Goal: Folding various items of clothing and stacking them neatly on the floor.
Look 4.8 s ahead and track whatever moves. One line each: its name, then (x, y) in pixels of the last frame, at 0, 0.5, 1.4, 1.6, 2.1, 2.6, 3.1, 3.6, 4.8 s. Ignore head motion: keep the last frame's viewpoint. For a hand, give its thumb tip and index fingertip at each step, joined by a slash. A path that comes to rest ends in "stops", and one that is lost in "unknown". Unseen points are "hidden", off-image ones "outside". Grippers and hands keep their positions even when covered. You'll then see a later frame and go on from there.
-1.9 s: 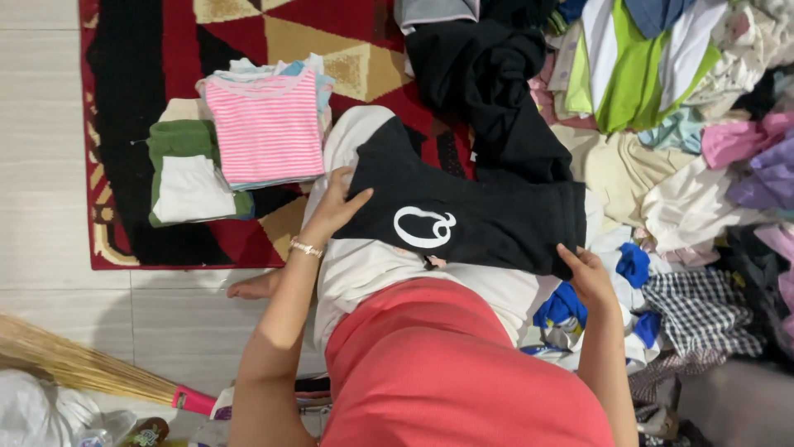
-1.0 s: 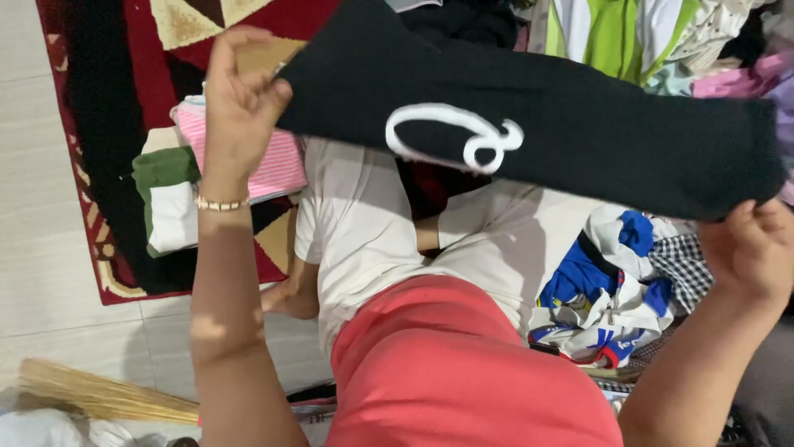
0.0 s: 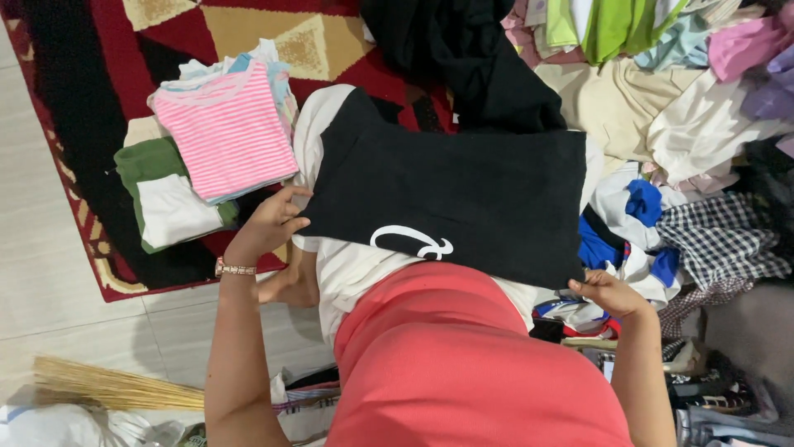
black printed T-shirt with pink flowers: (444, 196) (442, 191) (451, 200) (447, 195) (452, 196) (438, 191) (448, 216) (443, 211) (444, 200)
left hand: (305, 222)/(312, 195) (296, 202)/(288, 165) (375, 143)/(368, 118) (451, 139)/(455, 120) (420, 139)/(415, 118) (367, 100)/(361, 93) (369, 236)/(369, 215) (345, 142)/(329, 151) (330, 106)/(321, 118)
right hand: (562, 277)/(564, 287) (589, 246)/(581, 254) (548, 174)/(559, 153) (491, 142)/(495, 125) (498, 146)/(515, 144) (532, 158)/(545, 149) (549, 223)/(549, 210) (571, 170)/(581, 179) (586, 174)/(585, 189)

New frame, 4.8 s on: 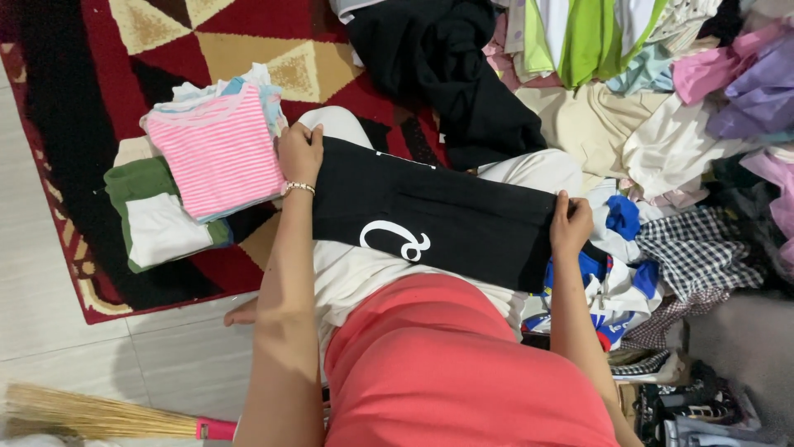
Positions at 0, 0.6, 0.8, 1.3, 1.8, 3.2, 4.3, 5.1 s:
black printed T-shirt with pink flowers: (432, 217) (433, 216) (438, 216) (425, 210) (396, 202) (386, 205) (343, 191) (340, 195)
left hand: (320, 127)/(311, 138) (328, 173)/(309, 170) (339, 179)/(314, 170) (508, 191)/(497, 175) (463, 177)/(475, 181) (482, 278)/(476, 253) (348, 226)/(346, 218) (302, 233)/(304, 230)
right hand: (566, 191)/(567, 206) (544, 230)/(561, 235) (558, 228)/(566, 232) (548, 219)/(550, 214) (475, 204)/(479, 191) (453, 182)/(465, 180) (332, 124)/(346, 137) (319, 133)/(317, 128)

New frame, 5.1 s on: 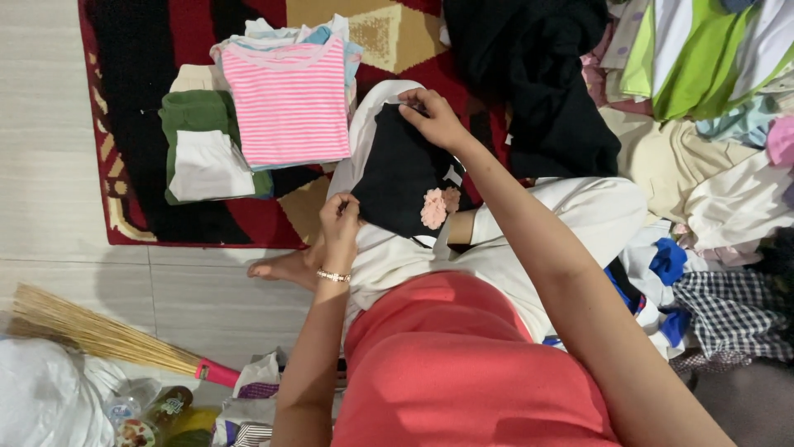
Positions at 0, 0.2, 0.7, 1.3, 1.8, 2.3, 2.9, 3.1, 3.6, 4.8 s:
black printed T-shirt with pink flowers: (404, 174) (410, 173) (405, 170) (410, 169) (425, 167) (405, 152) (416, 175) (413, 175) (418, 176) (409, 191)
left hand: (355, 204)/(359, 202) (356, 194)/(348, 196) (364, 196)/(338, 186) (371, 179)/(354, 178) (409, 185)/(404, 170) (518, 205)/(497, 152) (368, 167)/(362, 163) (390, 153)/(377, 135) (416, 166)/(424, 162) (378, 143)/(370, 135)
right hand: (401, 105)/(399, 99) (415, 98)/(416, 97) (391, 100)/(397, 101) (482, 124)/(487, 117) (457, 158)/(457, 149) (460, 163)/(451, 164) (489, 153)/(492, 146) (445, 144)/(455, 126) (460, 137)/(464, 121) (442, 238)/(437, 229)

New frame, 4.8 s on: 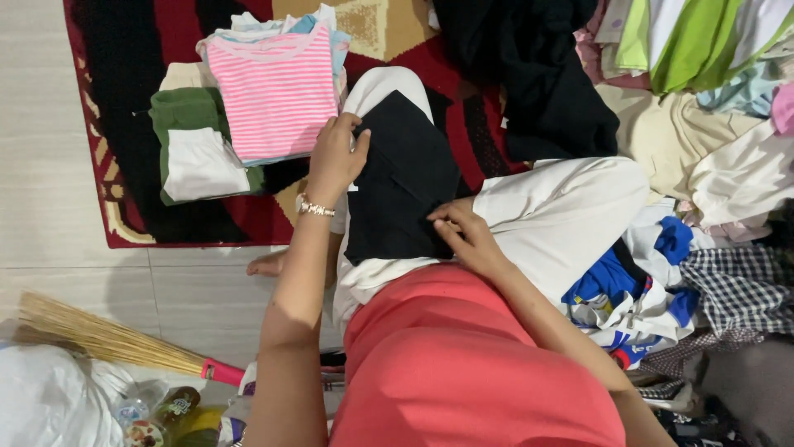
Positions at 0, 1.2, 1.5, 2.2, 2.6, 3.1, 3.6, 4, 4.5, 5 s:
black printed T-shirt with pink flowers: (399, 180) (400, 181) (400, 180) (405, 182) (403, 186) (401, 186) (415, 177) (414, 173) (390, 143) (278, 96)
left hand: (366, 133)/(358, 126) (360, 131)/(364, 129) (368, 121)/(368, 123) (363, 128)/(365, 135) (380, 155)/(361, 141) (339, 224)/(368, 219) (378, 136)/(383, 136) (401, 141)/(374, 110) (350, 123)/(329, 109) (241, 98)/(219, 96)
right hand: (435, 225)/(429, 217) (443, 193)/(451, 193) (448, 195)/(459, 189) (448, 191)/(455, 189) (442, 197)/(455, 189) (453, 238)/(440, 224) (471, 173)/(461, 171) (442, 172)/(456, 186) (421, 147)/(431, 124) (315, 106)/(332, 84)

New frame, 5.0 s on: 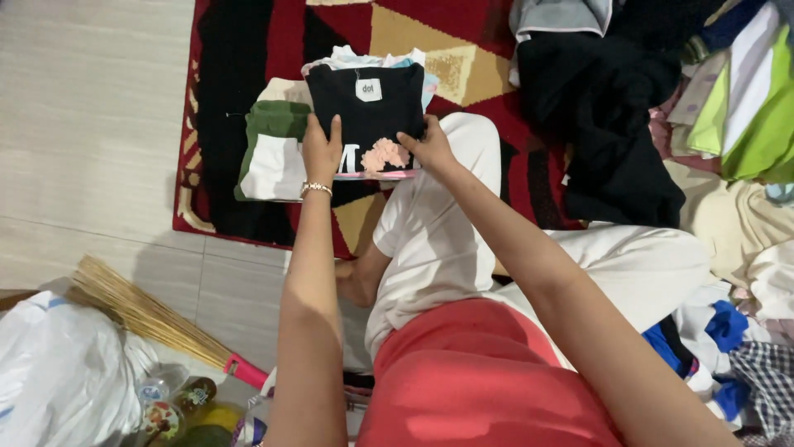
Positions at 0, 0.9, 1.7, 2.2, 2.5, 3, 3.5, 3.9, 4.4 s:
green, white and navy sleeveless jersey: (767, 118) (767, 118) (767, 118) (767, 118) (767, 118) (767, 118) (767, 118) (767, 118) (779, 100)
left hand: (335, 114)/(313, 110) (335, 116)/(317, 106) (402, 124)/(373, 90) (405, 125)/(374, 90) (405, 126)/(375, 90) (460, 157)/(446, 126) (541, 223)/(538, 189) (568, 228)/(546, 179) (559, 234)/(537, 181)
right hand: (398, 133)/(415, 116) (424, 183)/(432, 149) (456, 228)/(451, 204) (482, 228)/(476, 202) (558, 253)/(568, 233) (619, 261)/(641, 244) (619, 262)/(640, 244) (619, 254)/(643, 236) (768, 134)/outside

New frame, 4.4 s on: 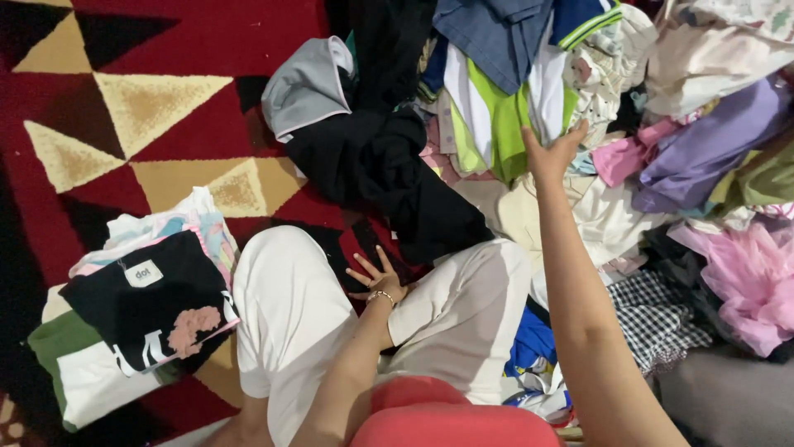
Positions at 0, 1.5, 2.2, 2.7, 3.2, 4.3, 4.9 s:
green, white and navy sleeveless jersey: (511, 109) (457, 338) (461, 339) (457, 366) outside (472, 344) (455, 288)
neon lime garment: (466, 147) (444, 270) (471, 365) stops
left hand: (419, 285)/(377, 248) (376, 261)/(364, 244) (423, 331)/(475, 317) (422, 389)/(431, 379) outside (328, 409)/(352, 394) (379, 288)/(353, 267)
right hand: (521, 134)/(580, 121) (488, 406)/(508, 405) outside/(457, 430) outside/(490, 441) outside (595, 433)/(583, 418) (533, 301)/(524, 300)

